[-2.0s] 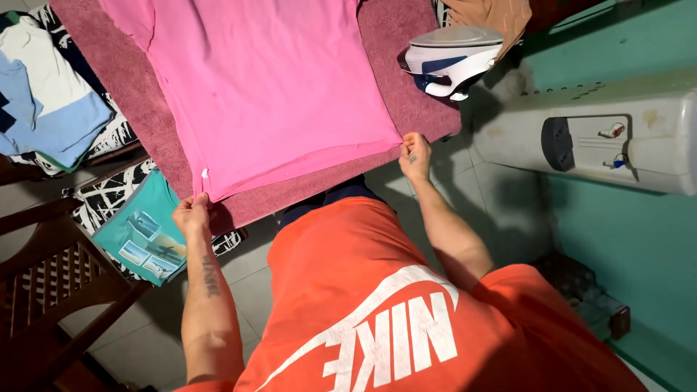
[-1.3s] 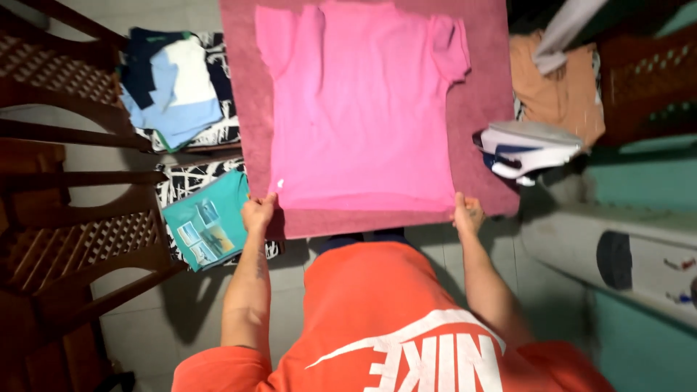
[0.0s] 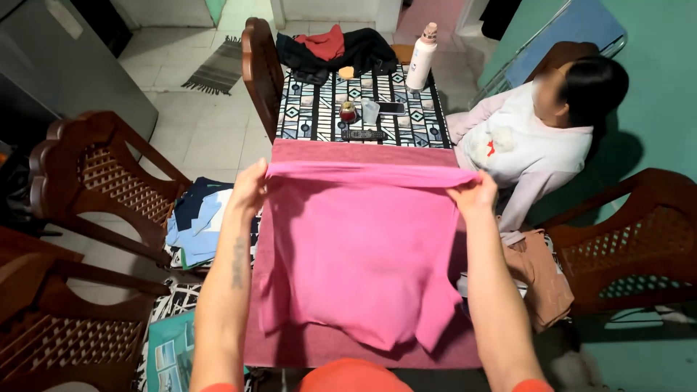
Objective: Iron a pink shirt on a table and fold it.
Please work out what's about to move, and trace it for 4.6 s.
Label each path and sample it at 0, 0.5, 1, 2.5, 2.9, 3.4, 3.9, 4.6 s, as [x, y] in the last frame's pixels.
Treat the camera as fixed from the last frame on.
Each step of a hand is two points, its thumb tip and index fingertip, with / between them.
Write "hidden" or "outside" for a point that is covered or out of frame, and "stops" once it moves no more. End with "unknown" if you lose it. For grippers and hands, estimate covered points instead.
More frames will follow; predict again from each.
pink t-shirt: [362, 256] [359, 207] [354, 244] [368, 267] [361, 261] [363, 260] [357, 248] [360, 270]
left hand: [257, 164]/[268, 171] [243, 249]/[253, 248] [263, 317]/[265, 327] [278, 206]/[263, 203] [273, 194]/[265, 198] [274, 203]/[254, 188] [322, 188]/[315, 177] [415, 208]/[412, 193]
right hand: [482, 171]/[471, 171] [480, 267]/[469, 255] [451, 331]/[443, 341] [319, 263]/[324, 253] [300, 218]/[304, 197] [284, 220]/[279, 192] [340, 165]/[348, 157] [445, 207]/[453, 213]

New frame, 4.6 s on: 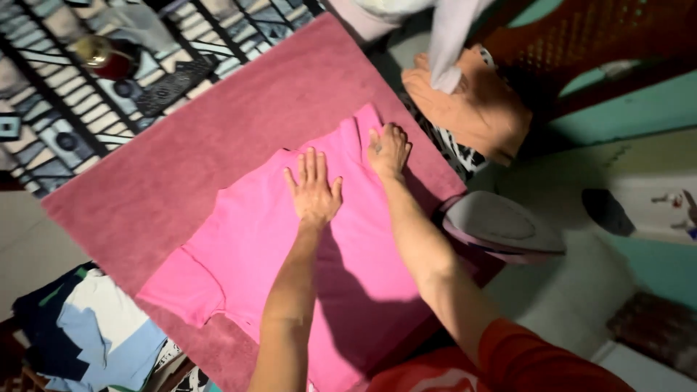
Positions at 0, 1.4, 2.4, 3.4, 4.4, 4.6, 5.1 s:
pink t-shirt: [321, 250] [309, 277] stops
white and blue steam iron: [503, 226] [503, 226] [503, 226] [503, 226] [379, 315] [389, 293] [402, 276]
left hand: [339, 176]/[319, 152] [247, 255]/[209, 245] [350, 360]/[306, 361] outside/[408, 373] outside/[330, 386] outside/[325, 387] [333, 391]/[321, 383]
right hand: [370, 132]/[384, 132] [274, 236]/[273, 198] [381, 318]/[393, 276] [475, 306]/[489, 287] [391, 338]/[395, 332] [397, 317]/[400, 313] [410, 296]/[411, 294]

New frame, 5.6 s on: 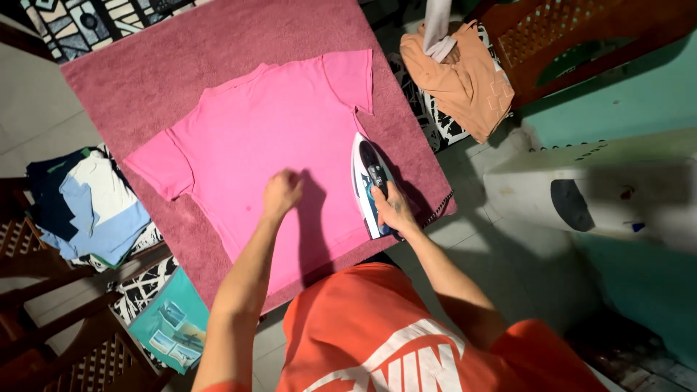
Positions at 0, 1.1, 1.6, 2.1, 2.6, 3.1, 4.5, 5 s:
pink t-shirt: [283, 174] [288, 164] [291, 164] [291, 164] [291, 164] [291, 164] [291, 164] [299, 165]
white and blue steam iron: [374, 185] [370, 152] [367, 155] [345, 179] [388, 185] [366, 150] [327, 171] [343, 238]
left hand: [302, 180]/[296, 178] [355, 91]/[347, 95] [349, 101]/[343, 99] [295, 226]/[271, 212] [296, 231]/[270, 217] [304, 249]/[279, 239] [282, 275]/[258, 284] [278, 277]/[279, 286]
right hand: [373, 189]/[378, 196] [364, 164]/[371, 173] [363, 167]/[368, 174] [346, 193]/[353, 193] [391, 192]/[393, 195] [376, 158]/[375, 149] [345, 170]/[341, 166] [363, 236]/[358, 227]

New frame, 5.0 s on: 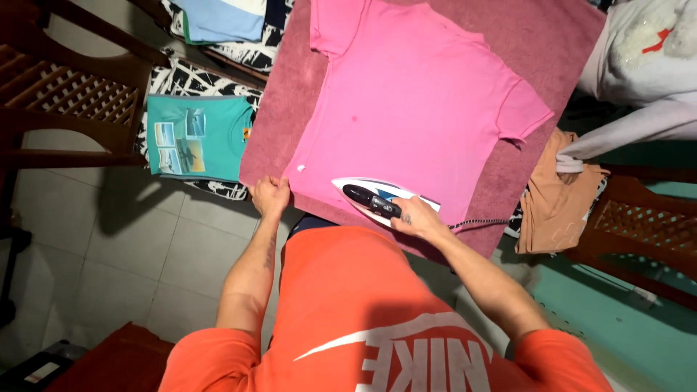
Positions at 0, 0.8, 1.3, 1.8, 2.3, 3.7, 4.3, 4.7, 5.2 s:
pink t-shirt: [408, 122] [412, 135] [419, 137] [412, 97] stops
white and blue steam iron: [381, 205] [371, 154] [344, 180] [330, 186] [331, 189] [419, 33] [418, 51] [431, 103] [445, 128]
left hand: [286, 178]/[278, 184] [286, 186]/[282, 187] [285, 190]/[277, 184] [277, 190]/[269, 185] [268, 188]/[263, 183] [366, 139]/[363, 105] [366, 142]/[362, 108] [366, 144]/[362, 109] [359, 151]/[356, 117]
right hand: [396, 220]/[396, 210] [388, 166]/[385, 160] [350, 192]/[360, 184] [337, 199]/[340, 189] [333, 204]/[342, 194] [419, 25]/[430, 30] [417, 48]/[422, 55] [430, 102]/[436, 108] [445, 125]/[448, 130]

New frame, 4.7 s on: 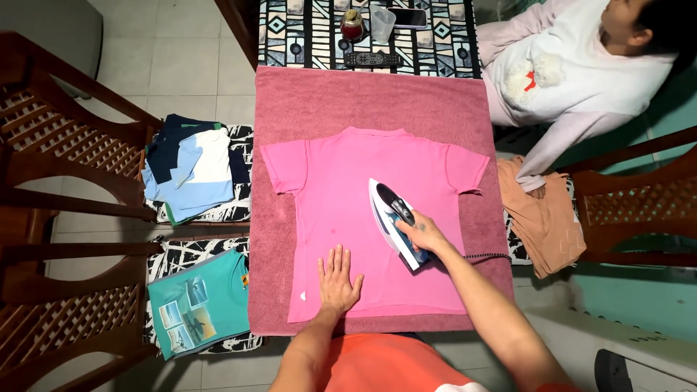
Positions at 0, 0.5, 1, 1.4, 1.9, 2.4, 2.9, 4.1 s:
white and blue steam iron: [399, 223] [420, 237] [419, 236] [422, 226] [422, 232] [423, 234] [423, 225] [430, 189]
right hand: [397, 224]/[404, 224] [418, 236]/[423, 237] [418, 234]/[422, 236] [420, 222]/[426, 226] [420, 228]/[422, 230] [420, 232]/[425, 236] [420, 221]/[423, 223] [431, 183]/[435, 187]

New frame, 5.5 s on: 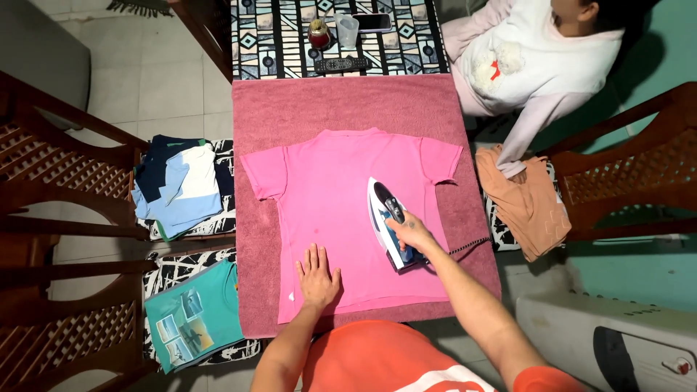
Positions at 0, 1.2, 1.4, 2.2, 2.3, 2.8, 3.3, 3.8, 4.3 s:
white and blue steam iron: [392, 223] [395, 229] [396, 230] [394, 227] [393, 227] [386, 227] [365, 220] [348, 252] [349, 286]
left hand: [337, 269]/[320, 246] [334, 288]/[317, 262] [334, 290]/[318, 262] [335, 289]/[317, 263] [336, 286]/[317, 263] [335, 270]/[316, 249] [334, 275]/[315, 253] [297, 324]/[272, 315] [300, 326]/[293, 331]
right hand: [387, 221]/[391, 221] [389, 225]/[396, 229] [388, 226]/[395, 230] [388, 225]/[394, 228] [387, 225]/[394, 228] [382, 226]/[389, 229] [366, 222]/[372, 223] [354, 257]/[348, 252] [353, 295]/[356, 285]

